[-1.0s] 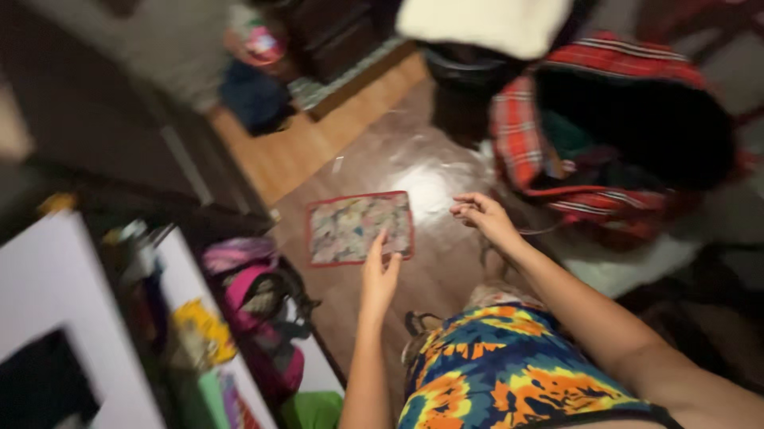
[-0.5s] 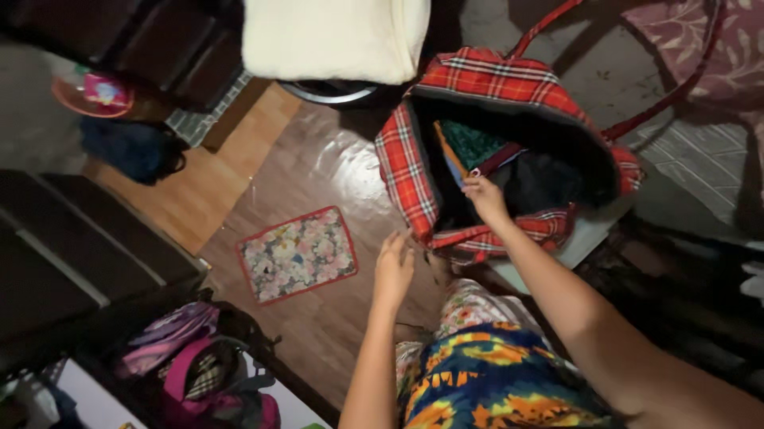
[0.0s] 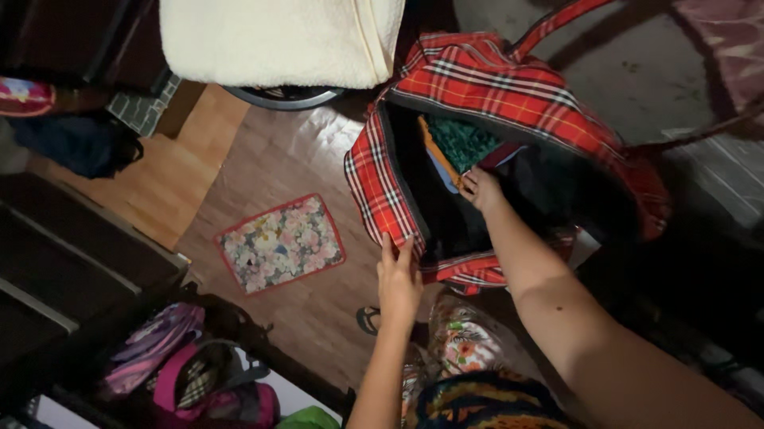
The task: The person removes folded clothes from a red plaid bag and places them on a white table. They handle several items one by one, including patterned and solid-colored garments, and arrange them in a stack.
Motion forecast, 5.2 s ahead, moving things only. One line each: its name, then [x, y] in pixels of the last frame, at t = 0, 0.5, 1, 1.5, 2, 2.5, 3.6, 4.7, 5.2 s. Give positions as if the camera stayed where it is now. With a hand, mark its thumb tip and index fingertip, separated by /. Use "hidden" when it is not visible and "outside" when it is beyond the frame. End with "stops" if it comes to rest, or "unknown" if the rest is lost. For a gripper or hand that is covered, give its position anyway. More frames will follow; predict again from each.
dark green velvet shorts: [463, 143] [456, 146] [421, 230] [290, 419] outside outside outside outside hidden
left hand: [414, 271]/[411, 238] [411, 265]/[406, 239] [404, 265]/[422, 255] outside outside outside outside outside outside
right hand: [472, 160]/[465, 161] [473, 144]/[464, 151] [438, 269]/[431, 241] [364, 341]/[331, 363] outside outside outside outside [295, 413]/[285, 395]

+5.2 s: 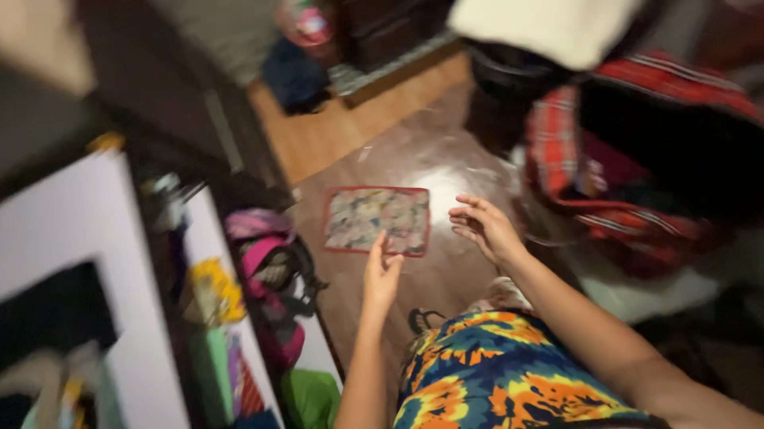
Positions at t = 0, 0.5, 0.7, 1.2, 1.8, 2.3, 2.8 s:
maroon garment with white lettering: [614, 164] [614, 164] [614, 164] [614, 164] [599, 161] [605, 151] [558, 135]
left hand: [400, 258]/[382, 233] [519, 192]/[513, 166] [551, 167]/[547, 144] [560, 155]/[560, 135] [555, 158]/[554, 139] [555, 162]/[554, 145] [520, 146]/[521, 149]
right hand: [470, 208]/[461, 200] [578, 175]/[575, 169] [576, 174]/[577, 174] [579, 175]/[582, 161] [588, 181]/[588, 161] [602, 157]/[605, 148] [555, 159]/[547, 150]

